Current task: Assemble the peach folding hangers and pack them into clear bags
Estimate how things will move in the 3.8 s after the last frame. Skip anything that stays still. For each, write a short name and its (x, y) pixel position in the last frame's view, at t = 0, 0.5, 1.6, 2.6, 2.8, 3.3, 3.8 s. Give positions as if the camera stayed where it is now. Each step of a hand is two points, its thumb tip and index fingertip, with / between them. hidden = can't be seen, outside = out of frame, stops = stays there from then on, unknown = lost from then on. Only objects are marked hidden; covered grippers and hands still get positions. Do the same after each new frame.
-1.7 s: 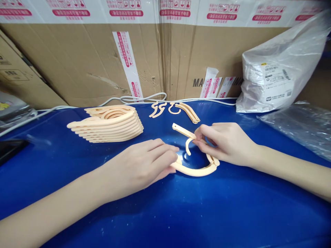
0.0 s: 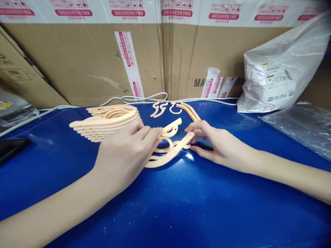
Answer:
peach folding hanger: (163, 148) (159, 161) (154, 159) (166, 148) (167, 148) (167, 147) (168, 146)
small peach hanger end piece: (180, 144) (178, 144) (207, 156) (202, 142) (201, 139) (201, 130) (196, 137)
left hand: (156, 136)/(157, 133) (156, 140)/(162, 136) (151, 140)/(158, 141) (180, 157)/(166, 162) (180, 156)/(164, 160) (175, 155)/(166, 160) (176, 153)/(170, 156)
right hand: (194, 148)/(186, 134) (196, 144)/(184, 136) (202, 136)/(194, 137) (197, 144)/(197, 145) (194, 144)/(196, 141) (198, 137)/(199, 138) (192, 139)/(194, 145)

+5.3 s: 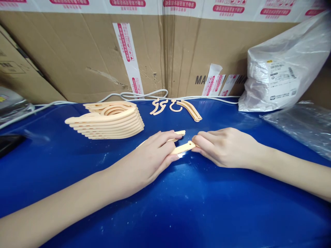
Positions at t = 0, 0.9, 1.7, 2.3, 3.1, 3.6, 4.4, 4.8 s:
peach folding hanger: (173, 146) (174, 146) (175, 149) (171, 154) (164, 158) (167, 153) (181, 155) (182, 153)
small peach hanger end piece: hidden hidden hidden hidden (183, 167) (185, 162) (190, 153) (188, 143)
left hand: (177, 154)/(183, 148) (177, 155)/(183, 147) (178, 160)/(175, 163) (177, 155)/(174, 160) (170, 145)/(172, 132) (175, 152)/(175, 137) (164, 148)/(177, 137) (173, 162)/(180, 137)
right hand: (193, 149)/(200, 148) (194, 149)/(201, 150) (193, 152)/(203, 151) (204, 163)/(205, 162) (194, 191)/(199, 183) (198, 162)/(184, 164) (196, 146)/(194, 147) (193, 169)/(182, 147)

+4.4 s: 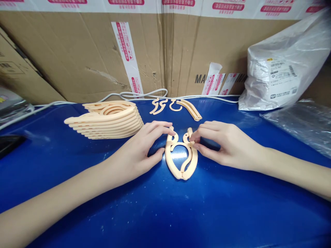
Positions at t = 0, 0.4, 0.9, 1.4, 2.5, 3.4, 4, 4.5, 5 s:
peach folding hanger: (180, 154) (181, 152) (177, 144) (177, 144) (178, 146) (102, 98) (104, 102) stops
small peach hanger end piece: (189, 153) (187, 143) (179, 133) (179, 133) (181, 134) hidden hidden hidden hidden
left hand: (164, 147)/(176, 137) (173, 162)/(179, 137) (174, 158)/(176, 129) (178, 166)/(176, 127) (180, 165)/(182, 127) (103, 102)/(104, 86) (105, 110)/(108, 91) (108, 105)/(109, 90) (109, 105)/(109, 90)
right hand: (195, 145)/(193, 146) (192, 169)/(182, 147) (193, 140)/(196, 143) (194, 142)/(200, 147) (197, 138)/(202, 149) (194, 143)/(194, 149) stops

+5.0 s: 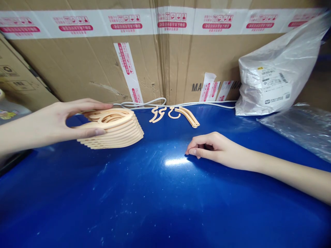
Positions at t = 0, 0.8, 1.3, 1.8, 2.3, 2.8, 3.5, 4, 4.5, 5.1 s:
long curved peach hanger arm: (187, 115) (187, 115) (187, 115) (187, 115) (187, 114) (190, 114) (190, 172) (183, 178) (183, 175) (181, 173)
long curved peach hanger arm: (190, 114) (190, 114) (190, 114) (190, 114) (190, 112) (192, 112) (187, 165) (177, 171) (175, 168) (173, 166)
peach hanger hook: (172, 113) (172, 113) (172, 113) (172, 113) (172, 113) (172, 113) (172, 113) (169, 116) (157, 140) (160, 146)
left hand: (111, 123)/(111, 107) (97, 131)/(103, 103) (82, 128)/(91, 99) (132, 134)/(130, 89) (168, 145)/(167, 135) (179, 123)/(174, 118) (173, 168)/(174, 167) (167, 182)/(161, 174) (163, 174)/(157, 173) (163, 174)/(156, 172)
right hand: (188, 153)/(189, 158) (189, 153)/(189, 159) (189, 153)/(189, 159) (189, 152)/(189, 158) (193, 121)/(194, 126) (193, 119)/(197, 119) (189, 142)/(185, 139) (174, 116)/(171, 117) (162, 150)/(162, 150) (159, 111)/(144, 113)

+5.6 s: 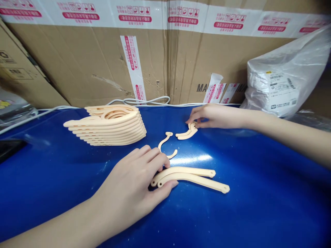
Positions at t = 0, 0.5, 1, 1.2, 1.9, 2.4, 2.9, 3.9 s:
small peach hanger end piece: (190, 135) (195, 144) (196, 146) (196, 144) (192, 140) (191, 142) (189, 142) (189, 144)
small peach hanger end piece: (187, 132) (193, 143) (194, 144) (194, 142) (194, 136) (193, 137) (192, 138) (191, 141)
right hand: (194, 126)/(187, 127) (205, 137)/(196, 133) (205, 138)/(196, 137) (206, 135)/(196, 134) (203, 134)/(197, 132) (202, 135)/(196, 133) (200, 136)/(196, 133) (201, 138)/(192, 136)

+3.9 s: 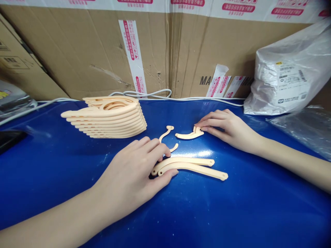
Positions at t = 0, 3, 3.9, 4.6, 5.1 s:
long curved peach hanger arm: (192, 167) (192, 167) (192, 167) (205, 166) (217, 159)
peach hanger hook: (167, 138) (167, 138) (165, 140) (202, 118) (202, 122)
left hand: (174, 167)/(166, 163) (176, 164)/(166, 159) (172, 165)/(164, 165) (185, 164)/(182, 168) (199, 155)/(193, 156)
right hand: (204, 130)/(194, 129) (237, 154)/(245, 167) (164, 131)/(169, 132) (204, 124)/(206, 129) (204, 127)/(205, 132)

